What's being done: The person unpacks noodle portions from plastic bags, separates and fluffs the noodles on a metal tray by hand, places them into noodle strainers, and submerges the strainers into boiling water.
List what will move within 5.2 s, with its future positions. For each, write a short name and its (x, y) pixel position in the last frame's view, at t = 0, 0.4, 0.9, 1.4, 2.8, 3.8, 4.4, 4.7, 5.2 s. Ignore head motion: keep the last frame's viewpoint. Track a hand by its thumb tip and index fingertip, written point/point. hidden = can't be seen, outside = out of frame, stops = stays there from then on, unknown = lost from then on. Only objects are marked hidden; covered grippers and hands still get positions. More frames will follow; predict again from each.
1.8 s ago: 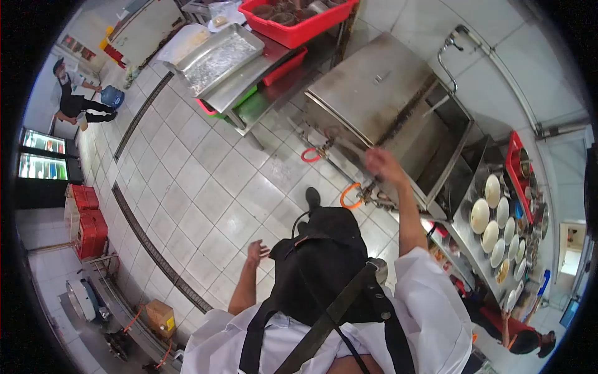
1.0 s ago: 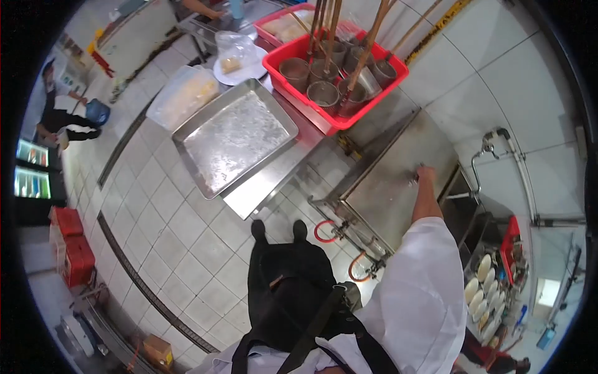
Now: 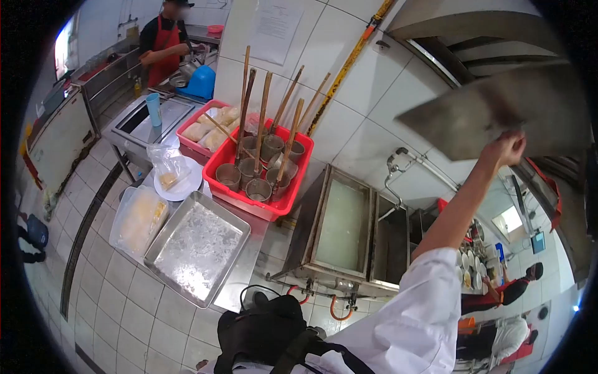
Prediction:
rectangular steel lid with handle: (495, 112) (479, 53) hidden hidden hidden hidden hidden hidden hidden
clear plastic bag of noodles: hidden hidden hidden hidden hidden (216, 114) (213, 109) (205, 102) (181, 105)
left hand: (203, 341)/(206, 342) (220, 346)/(222, 346) unknown
right hand: (520, 133)/(514, 132) (518, 66)/(516, 64) unknown

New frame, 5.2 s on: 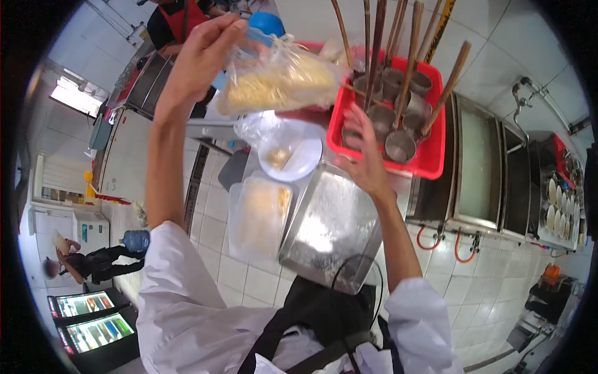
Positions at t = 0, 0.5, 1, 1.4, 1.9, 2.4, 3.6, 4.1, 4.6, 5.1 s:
clear plastic bag of noodles: (278, 82) (367, 234) (353, 245) (351, 247) (352, 252) (357, 259) (349, 279) (337, 272) (337, 268) (337, 267)
left hand: (247, 27)/(253, 36) (355, 231)/(359, 223) (347, 241)/(350, 232) (347, 243)/(351, 233) (342, 243)/(352, 235) (346, 255)/(349, 241) (347, 271)/(337, 268) (330, 264)/(324, 265) (331, 262)/(332, 262) (334, 260)/(341, 262)
right hand: (333, 164)/(351, 124) (370, 237)/(382, 223) (356, 225)/(368, 221) (353, 226)/(359, 217) (361, 218)/(367, 222) (369, 247)/(377, 232) (358, 272)/(362, 262) (344, 270)/(352, 261) (336, 266)/(349, 258) (334, 267)/(347, 260)

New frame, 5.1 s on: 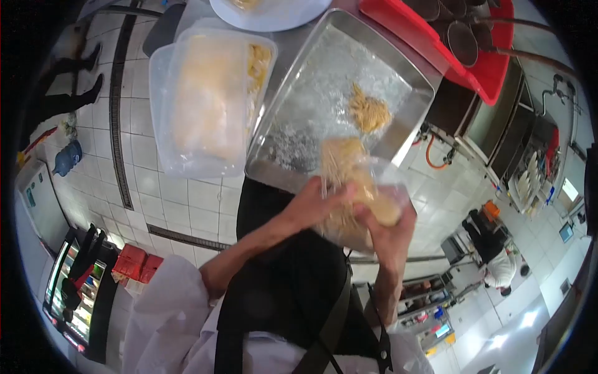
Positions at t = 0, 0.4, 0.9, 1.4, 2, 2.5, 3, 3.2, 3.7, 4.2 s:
clear plastic bag of noodles: (357, 196) (369, 203) (375, 195) (371, 185) (349, 186) (366, 165) hidden hidden hidden hidden
yellow noodle portion: (369, 111) (369, 111) (369, 111) (369, 111) (369, 111) (369, 111) (369, 111) (369, 111) (365, 111) (379, 119)
yellow noodle portion: (342, 159) (354, 169) (355, 167) (326, 118) stops
left hand: (354, 186)/(354, 181) (364, 195)/(365, 177) (371, 200)/(373, 181) (369, 193)/(364, 167) (338, 202)/(344, 176) (331, 125)/(348, 105) unknown
right hand: (357, 202)/(375, 188) (358, 210)/(383, 194) (367, 206)/(388, 187) (353, 198)/(378, 179) (376, 198)/(375, 197) (462, 214)/(440, 206) unknown

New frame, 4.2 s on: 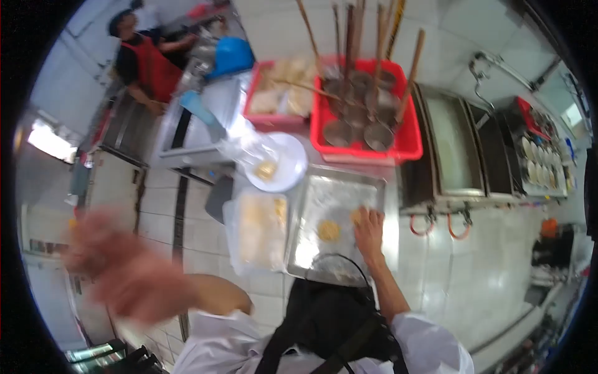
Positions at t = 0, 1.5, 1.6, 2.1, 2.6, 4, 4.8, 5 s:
yellow noodle portion: (360, 217) (347, 211) (349, 207) (346, 217) (347, 200) (352, 194) stops
yellow noodle portion: (328, 230) (324, 232) (325, 231) (324, 239) (324, 230) (326, 244) stops
left hand: (168, 319)/(125, 275) (329, 243)/(324, 228) (326, 237)/(324, 222) (324, 240)/(322, 227) (326, 241)/(323, 224) (340, 224)/(331, 200) (347, 201)/(348, 180) (344, 199)/(342, 177)
right hand: (358, 225)/(360, 211) (353, 218)/(353, 206) (351, 214)/(351, 200) (352, 217)/(355, 201) (356, 213)/(352, 202) (356, 181)/(355, 166) (358, 185)/(356, 170) (357, 174)/(359, 164)

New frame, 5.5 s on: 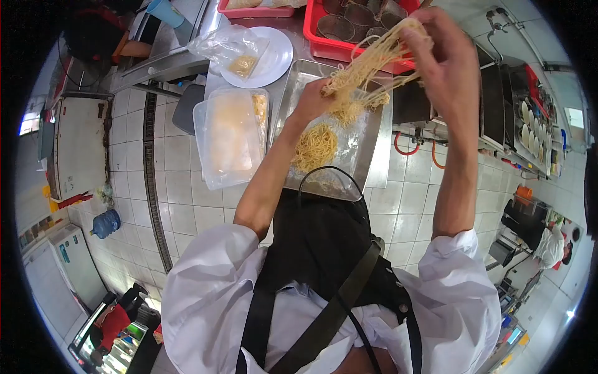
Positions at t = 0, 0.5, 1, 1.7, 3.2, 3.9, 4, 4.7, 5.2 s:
yellow noodle portion: (364, 75) (342, 100) (363, 71) (356, 80) (346, 84) (346, 100) (344, 108) (354, 103) hidden
yellow noodle portion: (314, 148) (314, 148) (314, 148) (314, 148) (314, 148) (312, 149) (310, 145) (304, 149) (322, 126)
left hand: (339, 97)/(341, 81) (334, 84)/(339, 66) (358, 92)/(358, 65) (355, 78)/(356, 63) (348, 75)/(347, 59) (305, 148)/(307, 133) (304, 146)/(304, 132) (306, 153)/(306, 137) (315, 140)/(319, 124)
right hand: (402, 32)/(408, 24) (371, 102)/(367, 94) (363, 63)/(373, 53) (380, 40)/(387, 35) (363, 63)/(358, 51) (355, 98)/(351, 90) (356, 105)/(353, 97) (342, 127)/(333, 109) (336, 127)/(331, 108)

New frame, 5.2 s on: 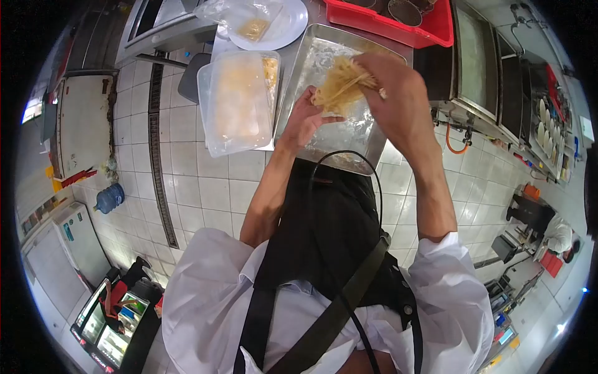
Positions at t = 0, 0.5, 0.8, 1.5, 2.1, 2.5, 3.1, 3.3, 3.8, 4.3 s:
yellow noodle portion: (340, 86) (338, 104) (342, 119) (349, 155) (364, 156) (364, 167) (340, 123) (351, 130) (336, 128) (341, 141)
left hand: (329, 104)/(335, 88) (321, 103)/(320, 85) (325, 113)/(320, 93) (317, 124)/(316, 97) (319, 123)/(319, 100) (326, 125)/(317, 94) (336, 126)/(332, 112) (336, 130)/(327, 101) (319, 130)/(316, 108) (322, 135)/(326, 126)
right hand: (356, 87)/(351, 66) (362, 77)/(357, 60) (370, 82)/(375, 76) (369, 113)/(358, 92) (397, 106)/(387, 81) (366, 112)/(364, 94) (349, 127)/(344, 108) (354, 125)/(357, 114) (355, 127)/(362, 102) (347, 145)/(348, 118)

